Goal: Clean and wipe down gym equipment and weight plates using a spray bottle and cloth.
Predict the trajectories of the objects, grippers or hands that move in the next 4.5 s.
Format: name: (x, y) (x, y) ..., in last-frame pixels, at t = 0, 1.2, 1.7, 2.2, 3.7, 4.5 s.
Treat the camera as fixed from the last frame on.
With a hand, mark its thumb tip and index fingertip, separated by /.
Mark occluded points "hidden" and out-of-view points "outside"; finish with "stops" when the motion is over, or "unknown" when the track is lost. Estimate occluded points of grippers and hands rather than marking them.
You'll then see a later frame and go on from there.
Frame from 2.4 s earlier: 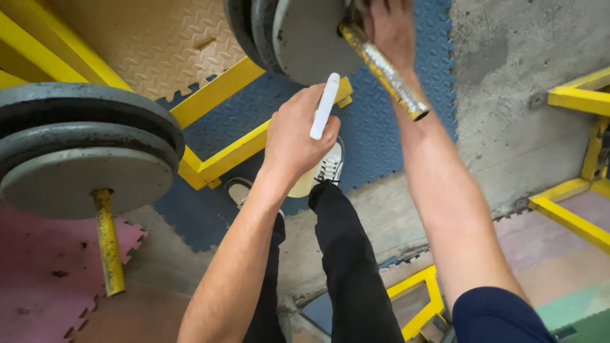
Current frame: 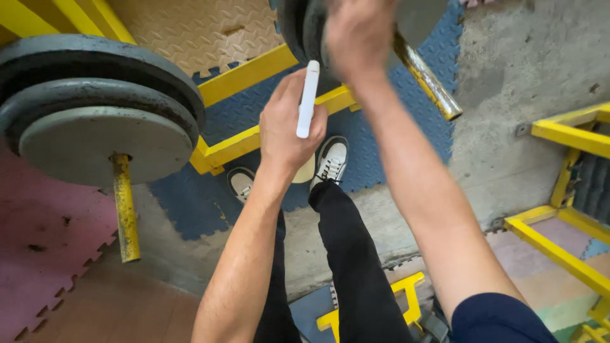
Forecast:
pale yellow spray bottle with white trigger head: (303, 131) (341, 108) (303, 108) (284, 117) (373, 93) (325, 127)
dirty gray and navy cleaning cloth: hidden (324, 8) (307, 5) (294, 2) (454, 11) (326, 96)
left hand: (314, 103)/(310, 70) (351, 81)/(353, 47) (310, 85)/(303, 50) (290, 94)/(281, 58) (388, 69)/(390, 31) (334, 108)/(333, 80)
right hand: (336, 3)/(349, 2) (337, 2)/outside unknown

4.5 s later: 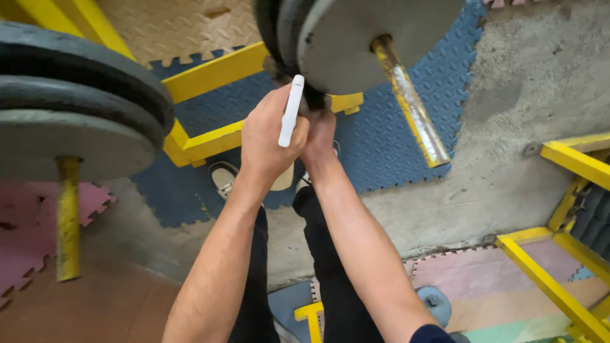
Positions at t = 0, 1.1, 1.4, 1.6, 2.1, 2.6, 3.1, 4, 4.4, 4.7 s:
pale yellow spray bottle with white trigger head: (285, 139) (200, 184) (183, 188) (187, 185) (184, 185) (176, 205) outside hidden hidden hidden
dirty gray and navy cleaning cloth: (307, 93) (238, 59) (219, 76) (263, 57) (259, 54) (209, 104) (182, 185) hidden hidden hidden
left hand: (297, 118)/(298, 85) (201, 163)/(197, 146) (184, 169)/(177, 147) (186, 165)/(181, 143) (184, 165)/(176, 142) (180, 182)/(170, 158) (39, 312)/(1, 278) unknown
right hand: (319, 96)/(306, 87) (233, 80)/(225, 48) (241, 90)/(210, 72) (261, 79)/(255, 46) (253, 80)/(242, 46) (229, 124)/(211, 102) (192, 201)/(180, 168) unknown

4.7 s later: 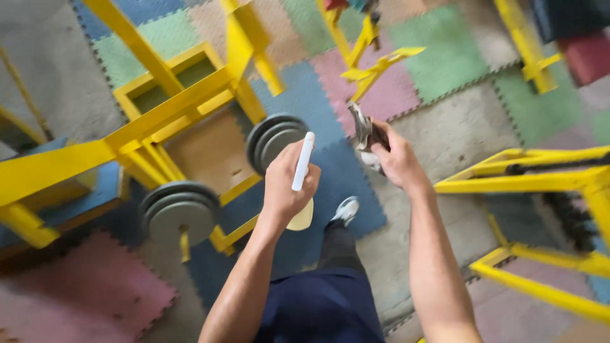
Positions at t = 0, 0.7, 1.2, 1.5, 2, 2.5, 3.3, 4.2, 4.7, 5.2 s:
pale yellow spray bottle with white trigger head: (299, 185) (390, 88) (342, 13) outside outside outside outside outside outside outside
dirty gray and navy cleaning cloth: (368, 140) (440, 59) outside outside outside outside outside outside outside outside
left hand: (308, 167)/(311, 139) (394, 66)/(394, 44) outside outside outside outside outside outside outside outside
right hand: (373, 143)/(370, 122) (448, 62)/(438, 44) outside outside outside outside outside outside outside outside

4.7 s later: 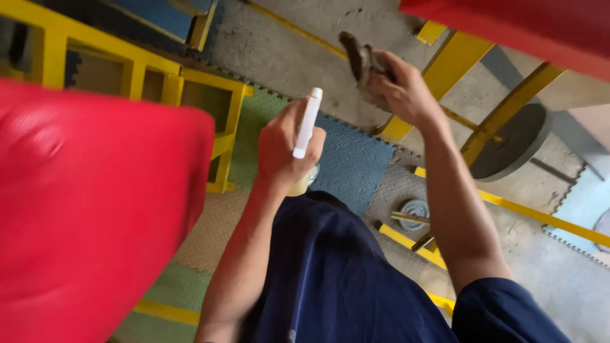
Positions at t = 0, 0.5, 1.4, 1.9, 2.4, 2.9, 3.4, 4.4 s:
pale yellow spray bottle with white trigger head: (301, 151) (299, 127) (352, 262) (362, 269) (339, 254) (330, 215) (344, 203) (327, 153)
dirty gray and navy cleaning cloth: (367, 71) (323, 21) (248, 84) (212, 202) (149, 237) (198, 191) (219, 165) (231, 132)
left hand: (312, 126)/(312, 100) (298, 95)/(289, 74) (325, 253)/(294, 261) (342, 255)/(308, 269) (320, 244)/(282, 258) (307, 214)/(280, 236) (327, 200)/(299, 214) (305, 145)/(276, 161)
right hand: (373, 78)/(367, 57) (335, 26)/(321, 6) (285, 84)/(241, 69) (209, 183)/(185, 211) (162, 252)/(136, 230) (213, 179)/(196, 214) (237, 163)/(225, 190) (243, 133)/(232, 156)

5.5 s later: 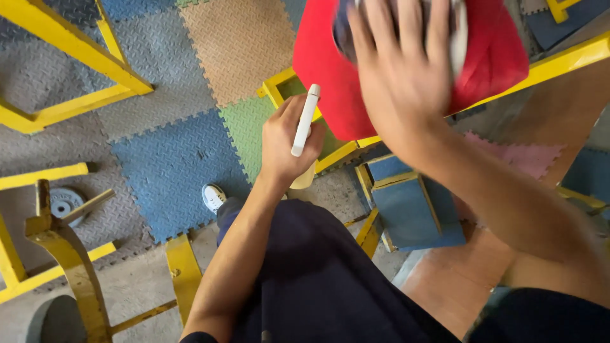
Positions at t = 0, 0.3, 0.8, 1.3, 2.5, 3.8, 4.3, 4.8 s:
pale yellow spray bottle with white trigger head: (300, 146) (287, 156) (231, 161) (107, 199) (192, 337) outside outside outside
dirty gray and navy cleaning cloth: (400, 27) (318, 64) (325, 43) (193, 107) (110, 300) hidden outside outside
left hand: (313, 124)/(315, 99) (298, 136)/(298, 108) (245, 142)/(239, 108) (108, 179)/(92, 155) (164, 341)/outside outside outside outside
right hand: (372, 58)/(371, 14) (316, 78)/(305, 41) (312, 67)/(307, 40) (194, 108)/(192, 102) (102, 296)/(87, 316) unknown

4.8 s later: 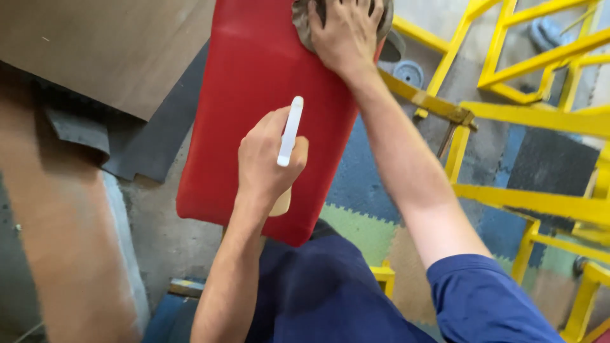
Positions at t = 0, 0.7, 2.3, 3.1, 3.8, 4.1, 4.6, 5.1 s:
pale yellow spray bottle with white trigger head: (284, 160) (230, 147) (142, 198) (185, 199) (248, 191) (277, 184) (285, 175) (267, 167)
dirty gray and navy cleaning cloth: (334, 19) (337, 55) (237, 64) (294, 130) (336, 85) (317, 189) (355, 65) (320, 140)
left hand: (292, 138)/(293, 110) (240, 130)/(237, 129) (154, 179)/(160, 164) (202, 183)/(208, 170) (265, 177)/(268, 169) (292, 169)/(295, 159) (296, 157)/(302, 134) (283, 150)/(294, 122)
right hand: (311, 9)/outside (326, 57)/(322, 36) (226, 53)/(248, 57) (274, 152)/(280, 121) (343, 74)/(351, 72) (316, 189)/(339, 164) (367, 51)/(361, 49) (308, 154)/(315, 127)

